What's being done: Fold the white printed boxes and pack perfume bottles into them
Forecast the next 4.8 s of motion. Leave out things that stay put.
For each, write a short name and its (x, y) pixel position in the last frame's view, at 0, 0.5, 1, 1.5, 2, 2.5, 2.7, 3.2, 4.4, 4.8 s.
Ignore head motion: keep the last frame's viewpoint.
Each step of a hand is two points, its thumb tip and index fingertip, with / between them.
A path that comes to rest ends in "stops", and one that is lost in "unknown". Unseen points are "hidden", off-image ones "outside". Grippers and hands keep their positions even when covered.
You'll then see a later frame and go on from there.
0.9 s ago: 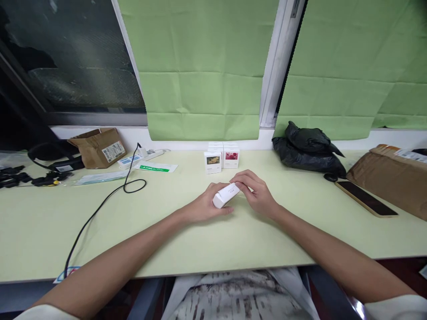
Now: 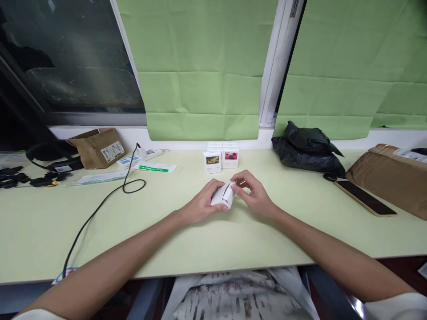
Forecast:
white printed perfume box: (223, 196) (223, 196) (223, 197) (223, 195) (223, 195) (224, 194) (225, 193) (227, 188) (222, 188) (222, 186)
left hand: (229, 208)/(229, 188) (229, 207)/(228, 188) (230, 208)/(229, 188) (229, 206)/(230, 187) (229, 206)/(230, 186) (227, 200)/(231, 184) (226, 198)/(230, 185) (215, 186)/(224, 182) (219, 188)/(219, 176) (218, 189)/(211, 176)
right hand: (234, 187)/(232, 184) (234, 186)/(233, 186) (234, 187)/(232, 187) (233, 186)/(232, 186) (231, 191)/(231, 185) (231, 186)/(235, 184) (233, 183)/(238, 183) (235, 178)/(238, 180) (231, 188)/(226, 176) (228, 195)/(228, 183)

